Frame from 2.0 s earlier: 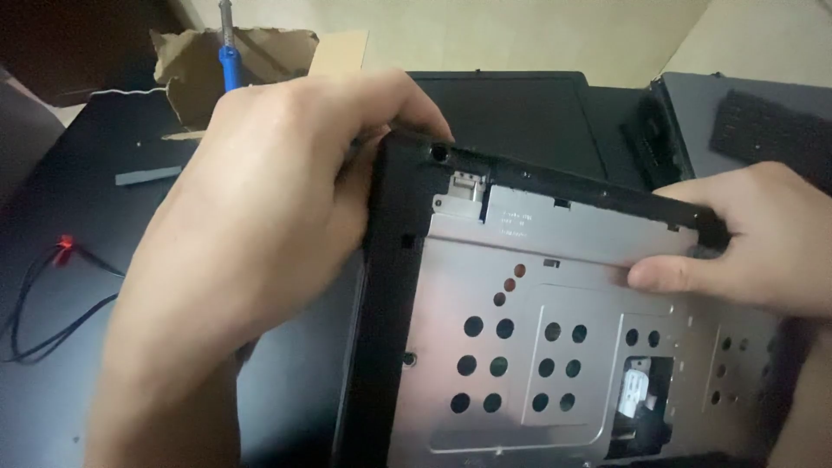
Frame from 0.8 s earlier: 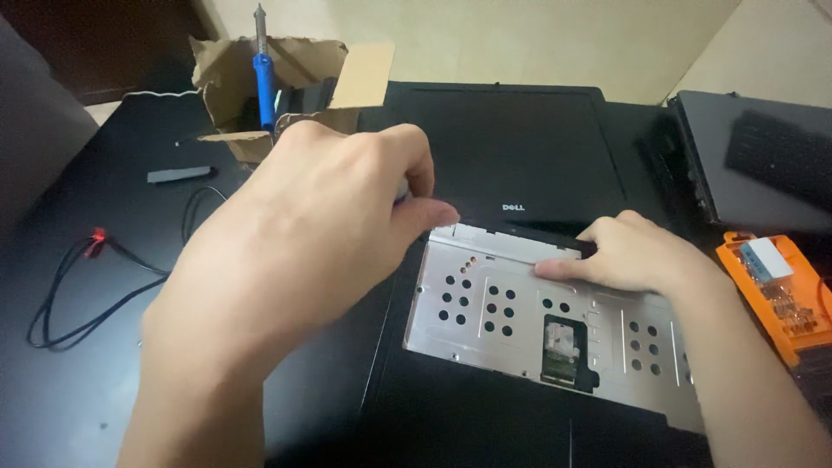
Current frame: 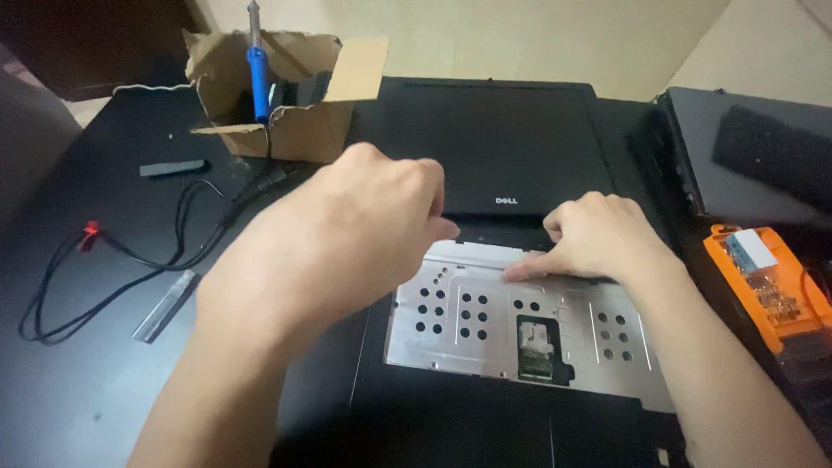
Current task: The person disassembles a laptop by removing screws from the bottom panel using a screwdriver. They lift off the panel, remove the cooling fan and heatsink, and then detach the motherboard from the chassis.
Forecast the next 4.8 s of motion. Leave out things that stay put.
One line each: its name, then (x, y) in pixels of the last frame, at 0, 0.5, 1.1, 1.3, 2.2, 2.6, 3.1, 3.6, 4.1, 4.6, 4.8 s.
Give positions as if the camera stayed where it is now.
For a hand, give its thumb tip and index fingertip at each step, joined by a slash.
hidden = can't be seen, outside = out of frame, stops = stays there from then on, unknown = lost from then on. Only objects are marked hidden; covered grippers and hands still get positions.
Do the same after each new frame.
blue-handled screwdriver: (422, 213) (420, 227) (402, 224) (402, 245) (385, 247) (389, 248) (394, 250) (395, 256) (398, 250) (395, 259) (394, 263)
perforated metal shield plate: (474, 307) (474, 307) (449, 329) stops
left hand: (457, 229)/(420, 239) (401, 242)/(427, 222) (419, 216)/(381, 214) (463, 193)/(375, 190) (419, 190)/(347, 193) (447, 212)/(374, 213) (380, 207)/(381, 212) (439, 185)/(363, 209) (354, 221)/(388, 217) (437, 216)/(395, 217) (371, 255)/(404, 220)
right hand: (499, 276)/(554, 259) (504, 275)/(570, 261) (506, 236)/(546, 233) (405, 280)/(419, 228) (400, 270)/(389, 251) (403, 261)/(392, 261) (396, 273)/(393, 244) (402, 269)/(381, 241) (395, 278)/(383, 240) (401, 272)/(400, 281) (417, 259)/(373, 249)

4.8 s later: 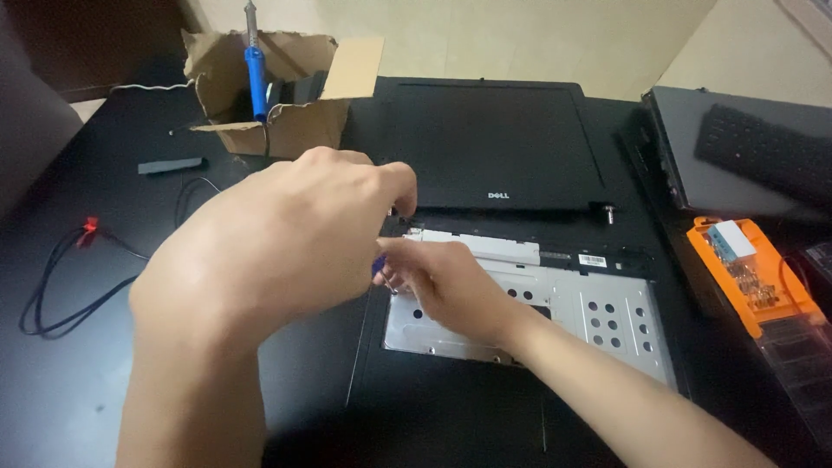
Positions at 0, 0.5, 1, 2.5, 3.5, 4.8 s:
blue-handled screwdriver: (378, 263) (377, 261) (391, 239) (377, 249) (393, 247) (377, 245)
left hand: (354, 254)/(388, 219) (419, 200)/(346, 219) (350, 223)/(391, 223) (383, 231)/(324, 234) (403, 223)/(349, 221) (405, 215)/(335, 215)
right hand: (402, 258)/(359, 249) (387, 300)/(364, 277) (393, 291)/(386, 281) (402, 294)/(389, 286) (409, 309)/(419, 291) (414, 283)/(415, 293)

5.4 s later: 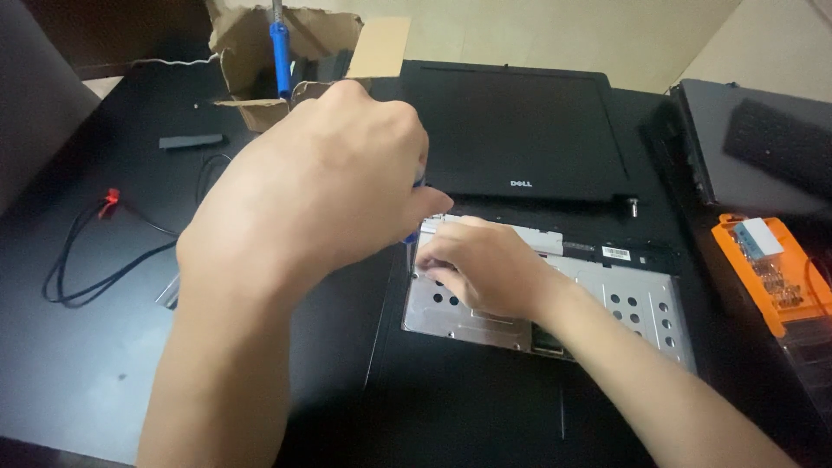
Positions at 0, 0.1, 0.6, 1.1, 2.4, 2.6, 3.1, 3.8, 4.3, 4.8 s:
blue-handled screwdriver: (412, 234) (417, 232) (420, 238) (435, 189) (418, 216) (421, 229) (413, 230) (411, 254) (414, 210) (415, 245)
left hand: (440, 210)/(371, 201) (443, 213)/(387, 197) (443, 212)/(388, 206) (446, 216)/(384, 213) (370, 191)/(421, 206) (454, 207)/(382, 195) (446, 195)/(381, 192) (404, 227)/(371, 225) (383, 211)/(417, 177) (439, 206)/(384, 197)
right hand: (431, 272)/(426, 276) (428, 283)/(423, 271) (411, 272)/(414, 275) (414, 269)/(417, 270) (416, 275)/(419, 274) (415, 275)/(421, 272) (439, 280)/(431, 284) (439, 276)/(440, 286) (422, 271)/(433, 272) (421, 275)/(426, 273)

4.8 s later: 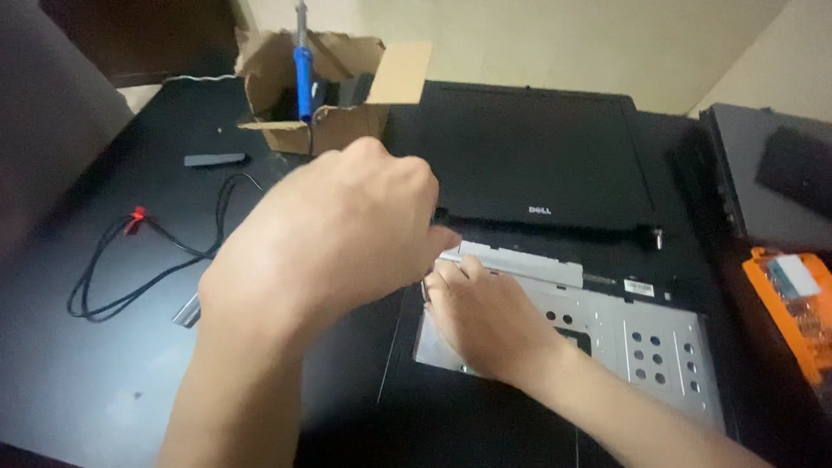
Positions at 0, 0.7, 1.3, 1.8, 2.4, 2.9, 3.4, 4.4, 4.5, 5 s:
blue-handled screwdriver: (426, 283) (419, 263) (433, 223) (426, 243) (396, 256) (384, 260) (396, 263) (402, 286) (403, 283) (428, 136)
perforated metal shield plate: (533, 296) (533, 296) (533, 296) (533, 296) (533, 296) (533, 296) (533, 296) (479, 324) (483, 325) (525, 318)
left hand: (452, 245)/(396, 233) (368, 240)/(405, 267) (436, 236)/(390, 235) (444, 232)/(411, 238) (428, 263)/(387, 245) (415, 268)/(379, 250) (422, 260)/(387, 255) (432, 291)/(386, 275) (428, 288)/(395, 269) (442, 149)/(410, 137)
right hand: (434, 302)/(439, 300) (441, 298)/(445, 295) (436, 302)/(445, 304) (452, 304)/(459, 306) (525, 268)/(511, 256) (831, 360)/outside (811, 412)/outside (563, 342)/(494, 266) (545, 349)/(488, 261) (571, 346)/(556, 198)

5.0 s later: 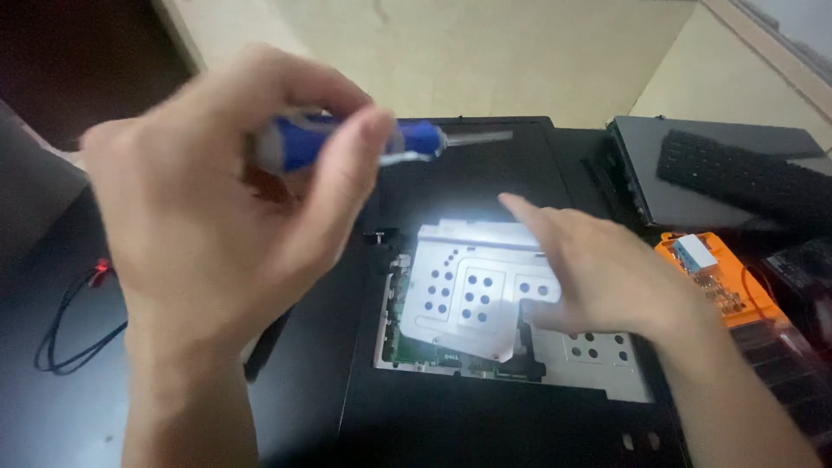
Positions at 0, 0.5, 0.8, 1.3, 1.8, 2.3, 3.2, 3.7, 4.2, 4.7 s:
blue-handled screwdriver: (377, 140) (246, 103) (351, 165) (355, 197) (352, 190) (372, 214) (329, 194) (331, 196) (492, 299) (441, 262)
perforated metal shield plate: (478, 289) (505, 250) (550, 255) (566, 250) (564, 225) hidden hidden hidden hidden (798, 306)
left hand: (387, 147)/(365, 144) (339, 82)/(316, 87) (427, 164)/(391, 152) (429, 208)/(393, 209) (413, 209)/(404, 205) (339, 179)/(371, 189) (546, 331)/(476, 352) (514, 275)/(467, 340) (486, 225)/(497, 264) (465, 214)/(483, 229)
right hand: (528, 319)/(498, 197) (584, 286)/(573, 153) (593, 285)/(600, 158) (607, 246)/(619, 188) (605, 242)/(630, 227) (675, 259)/(686, 259) (574, 447)/(524, 242) (556, 346)/(507, 249) (611, 298)/(617, 270) (823, 264)/outside

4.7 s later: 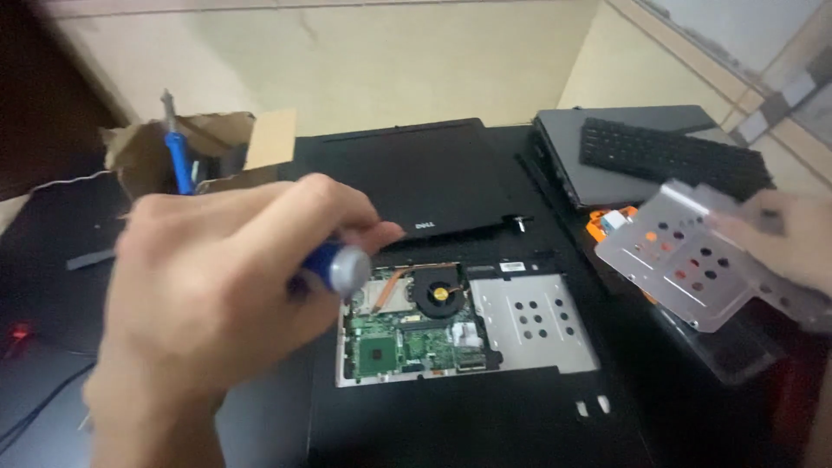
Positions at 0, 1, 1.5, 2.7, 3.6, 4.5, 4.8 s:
blue-handled screwdriver: (328, 265) (346, 295) (348, 252) (331, 253) (331, 253) (377, 258) (384, 267)
perforated metal shield plate: (689, 257) (677, 310) stops
left hand: (348, 217)/(362, 229) (415, 283)/(341, 263) (393, 281)/(343, 254) (345, 276)/(339, 255) (341, 260)/(345, 222) (399, 283)/(395, 234) (402, 286)/(404, 244)
right hand: (706, 218)/(741, 225) (400, 302)/(414, 300) (378, 338)/(382, 323) (395, 331)/(379, 306) (397, 331)/(391, 306) (426, 331)/(408, 291) (423, 337)/(421, 291)

